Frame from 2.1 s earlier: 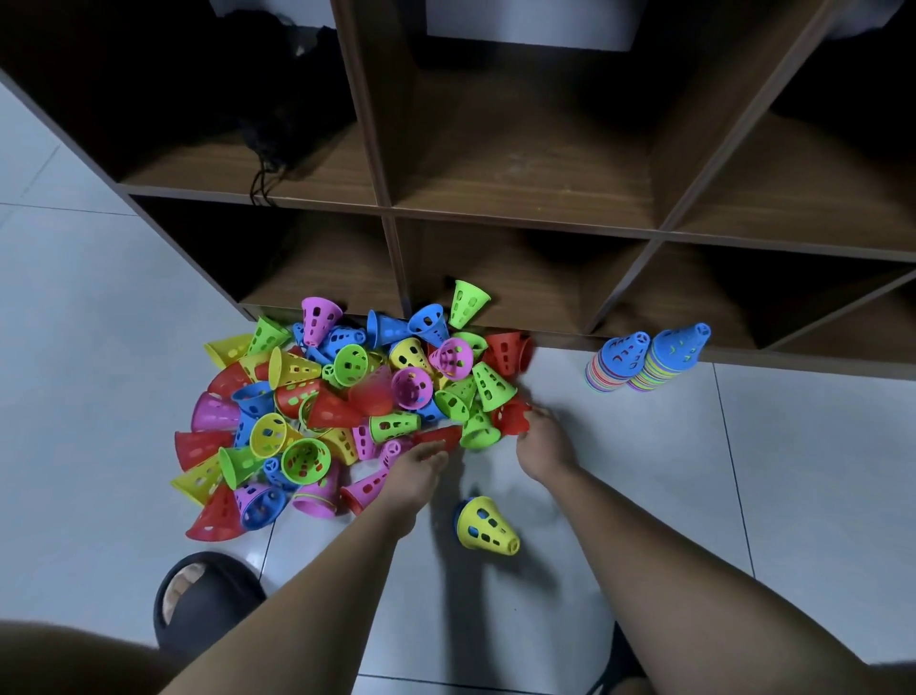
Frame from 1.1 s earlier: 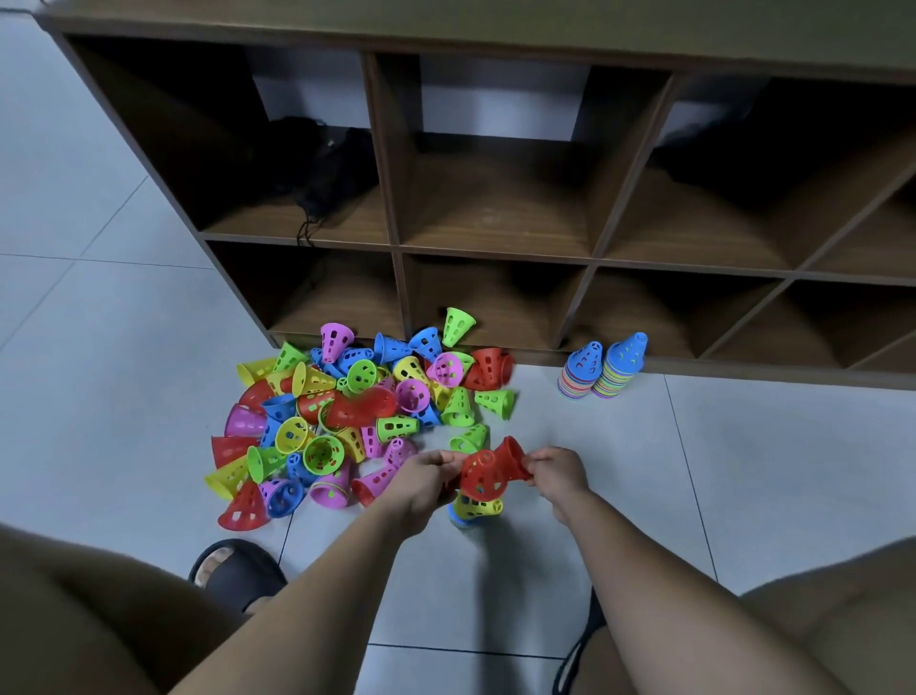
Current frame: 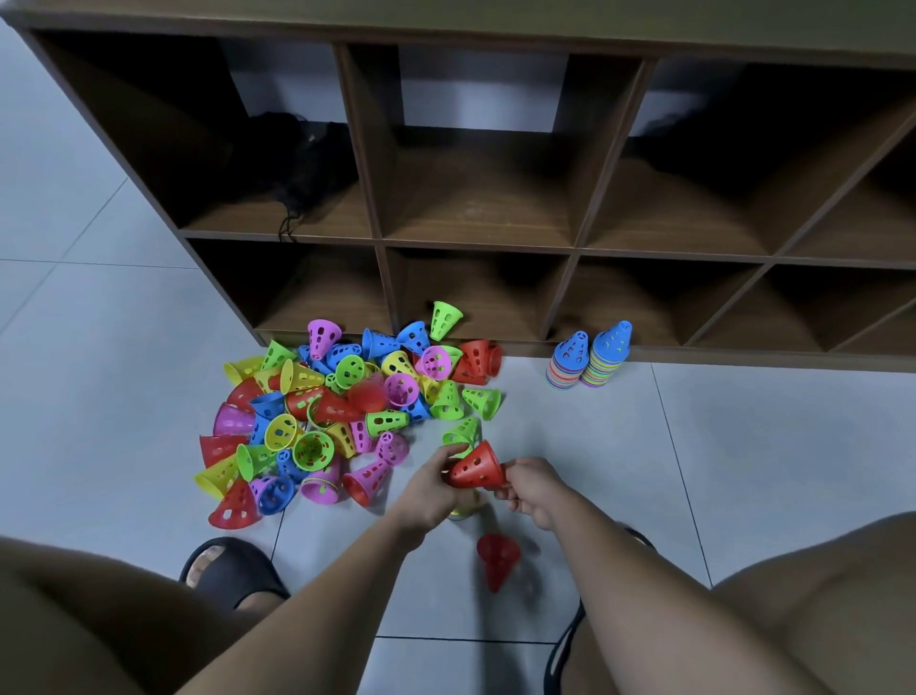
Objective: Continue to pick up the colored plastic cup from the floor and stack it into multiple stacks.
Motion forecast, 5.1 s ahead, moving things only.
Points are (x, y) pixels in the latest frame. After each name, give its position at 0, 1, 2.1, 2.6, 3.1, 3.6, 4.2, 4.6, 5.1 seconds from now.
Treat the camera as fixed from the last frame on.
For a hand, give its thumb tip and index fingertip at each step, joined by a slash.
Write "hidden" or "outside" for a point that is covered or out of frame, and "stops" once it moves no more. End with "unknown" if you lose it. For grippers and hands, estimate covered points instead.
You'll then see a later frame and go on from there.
red plastic cup: (477, 469) (457, 488) hidden hidden hidden hidden hidden hidden hidden
red plastic cup: (497, 559) (503, 556) (458, 489) (457, 495) (457, 495) (457, 495) hidden hidden hidden
pink plastic cup: (366, 481) (366, 481) (368, 476) (374, 481) (398, 468) (458, 461) (449, 500) hidden hidden
green plastic cup: (462, 434) (462, 434) (462, 434) (462, 434) (473, 443) (484, 423) (467, 480) (457, 493) (457, 493)
left hand: (481, 501)/(471, 452) (463, 496)/(450, 473) (382, 485)/(374, 481) (363, 487)/(366, 483) (380, 475)/(372, 464) (427, 464)/(428, 459) (430, 497)/(431, 491) (410, 477)/(410, 470) (391, 455)/(389, 430)
right hand: (508, 480)/(492, 479) (512, 549)/(506, 554) (470, 472)/(476, 474) (459, 440)/(464, 430) (480, 442)/(479, 436) (502, 435)/(506, 429) (490, 477)/(482, 473) (493, 470)/(484, 467) (482, 420)/(478, 408)

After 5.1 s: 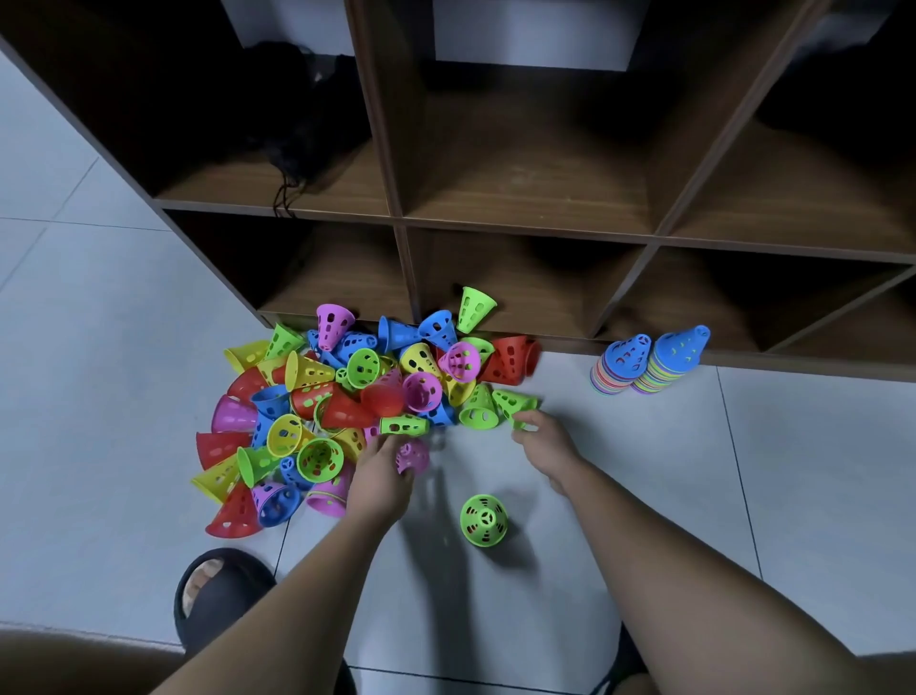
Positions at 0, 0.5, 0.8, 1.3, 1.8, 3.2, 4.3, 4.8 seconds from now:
pink plastic cup: (411, 457) (413, 486) (429, 484) (452, 441) (479, 515) (483, 524) (483, 524) hidden
green plastic cup: (515, 407) (516, 418) (509, 448) (490, 474) (499, 529) hidden hidden hidden
green plastic cup: (404, 426) (404, 426) (404, 426) (404, 426) (404, 426) (424, 434) (483, 516) hidden
green plastic cup: (479, 408) (479, 408) (479, 408) (479, 408) (479, 408) (479, 404) (491, 480) (485, 519)
left hand: (409, 470)/(407, 439) (398, 493)/(413, 470) (408, 472)/(411, 464) (432, 443)/(425, 433) (468, 520)/(467, 499) (412, 438)/(409, 434) (462, 478)/(461, 469) (440, 479)/(440, 475)
right hand: (515, 433)/(511, 418) (518, 431)/(513, 423) (526, 445)/(528, 444) (518, 479)/(512, 472) (517, 512)/(513, 511) (481, 421)/(481, 406) (519, 499)/(500, 497) (526, 468)/(517, 465)

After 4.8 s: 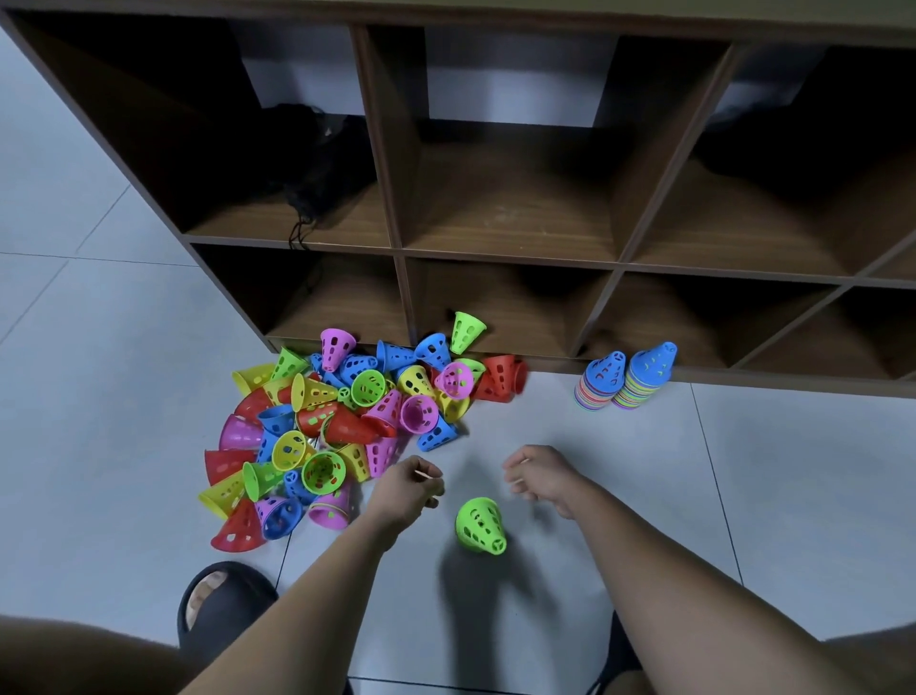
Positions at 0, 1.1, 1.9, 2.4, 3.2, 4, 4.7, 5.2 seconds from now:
pink plastic cup: (418, 414) (420, 432) (427, 415) (439, 435) (481, 514) (476, 523) stops
red plastic cup: (499, 377) (497, 378) (509, 414) (480, 476) (476, 540) hidden hidden hidden
red plastic cup: (351, 427) (351, 427) (351, 427) (351, 427) (351, 427) (351, 427) (358, 432) (383, 430)
left hand: (436, 484)/(436, 480) (404, 462)/(412, 445) (429, 428)/(429, 417) (414, 450)/(416, 444) (447, 506)/(448, 501) (385, 441)/(388, 435) (344, 433)/(337, 422) (366, 417)/(364, 423)
right hand: (515, 474)/(507, 471) (512, 382)/(502, 387) (538, 419)/(521, 416) (508, 469)/(503, 467) (513, 508)/(501, 505) (505, 405)/(492, 400) (502, 413)/(492, 392) (516, 406)/(493, 394)

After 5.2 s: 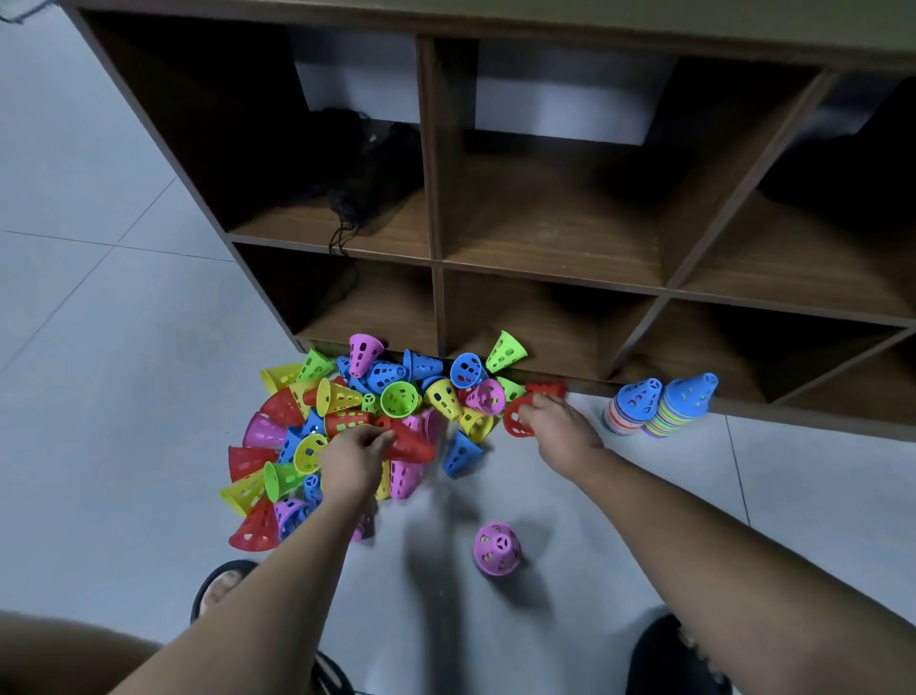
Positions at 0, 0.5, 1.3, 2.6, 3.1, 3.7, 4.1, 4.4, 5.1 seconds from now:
red plastic cup: (408, 443) (452, 448) (500, 543) (499, 548) (499, 548) (499, 548) (499, 548) hidden hidden
red plastic cup: (520, 417) (525, 481) (508, 559) hidden hidden hidden hidden hidden hidden
blue plastic cup: (461, 454) (461, 454) (461, 454) (461, 454) (456, 458) (485, 457) (493, 509) (503, 551) (501, 562)
pink plastic cup: (419, 426) (419, 426) (419, 426) (419, 426) (419, 426) (417, 434) (445, 471) (474, 513) (502, 532)
left hand: (393, 429)/(389, 434) (417, 445)/(427, 453) (458, 528)/(471, 542) (407, 455)/(411, 469) (408, 457)/(408, 469) (403, 453)/(409, 463) (420, 485)/(431, 495) (441, 519)/(450, 526) (468, 530)/(474, 542)
right hand: (548, 430)/(523, 415) (526, 460)/(536, 463) (540, 530)/(530, 531) (488, 452)/(487, 441) (472, 459)/(467, 455) (504, 453)/(508, 448) (522, 504)/(519, 505) (539, 546)/(529, 550) (530, 557)/(525, 546)

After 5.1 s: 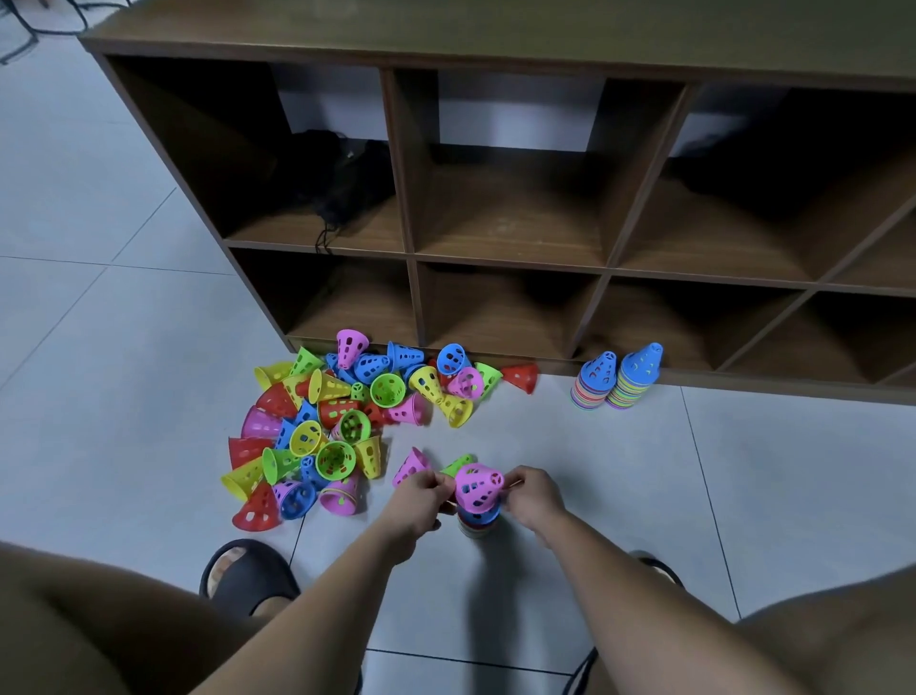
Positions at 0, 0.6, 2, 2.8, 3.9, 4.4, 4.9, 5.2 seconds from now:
pink plastic cup: (478, 487) (479, 510) (479, 510) (479, 510) (479, 510) (479, 510) hidden hidden
pink plastic cup: (411, 467) (411, 467) (418, 449) (402, 450) (463, 460) (469, 484) (473, 490) (477, 479)
green plastic cup: (459, 464) (459, 464) (449, 465) (448, 449) (482, 506) (415, 568) stops
left hand: (447, 483)/(453, 494) (424, 487)/(427, 489) (411, 444)/(406, 467) (397, 425)/(400, 451) (443, 430)/(459, 470) (450, 455)/(459, 497) (448, 451)/(465, 488) (433, 469)/(435, 506)
right hand: (505, 509)/(500, 500) (499, 474)/(488, 467) (467, 455)/(452, 450) (464, 445)/(462, 446) (499, 485)/(493, 483) (496, 493)/(498, 497) (462, 467)/(480, 477) (466, 466)/(494, 466)

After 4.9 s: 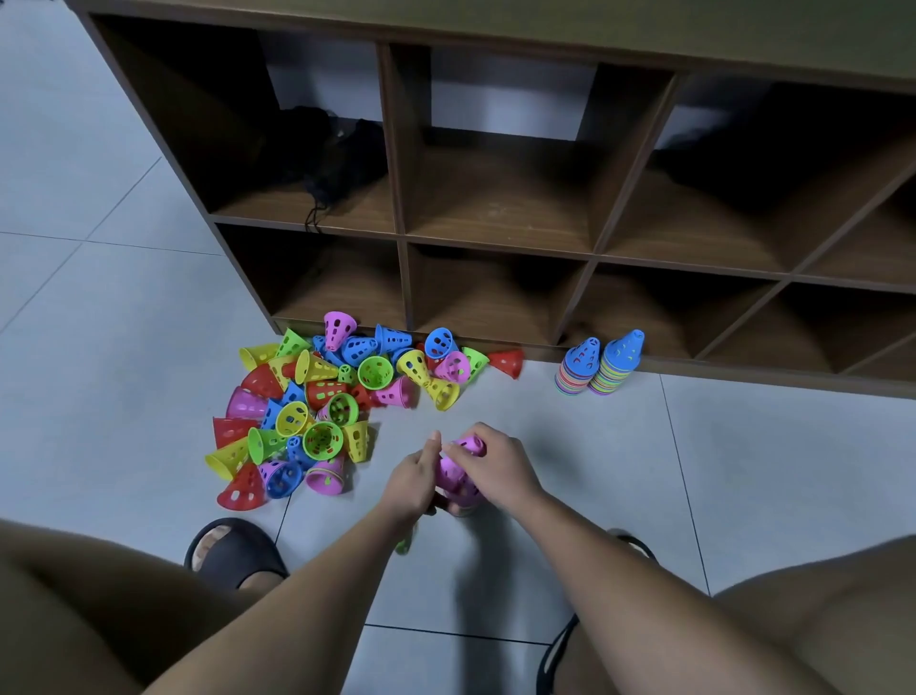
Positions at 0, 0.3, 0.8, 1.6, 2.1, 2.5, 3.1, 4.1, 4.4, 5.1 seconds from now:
stack of colored cups: (461, 500) (461, 491) (459, 493) (457, 491) (455, 481) (459, 483) (459, 482) (551, 387) (561, 373) (561, 373)
green plastic cup: (405, 542) (405, 542) (394, 502) (389, 486) (454, 422) (463, 460) (461, 473) (555, 378) (563, 368) (563, 368)
left hand: (435, 429)/(452, 465) (420, 447)/(421, 483) (405, 512)/(384, 504) (385, 494)/(376, 509) (438, 425)/(435, 434) (441, 462)/(444, 469) (424, 481)/(427, 482) (402, 464)/(405, 469) (407, 449)/(410, 449) (447, 392)/(442, 382)
right hand: (449, 444)/(466, 455) (453, 443)/(480, 444) (464, 488)/(469, 470) (454, 492)/(467, 467) (446, 484)/(468, 466) (444, 488)/(470, 471) (448, 529)/(449, 496) (508, 423)/(526, 394) (510, 402)/(520, 379) (501, 376)/(505, 362)

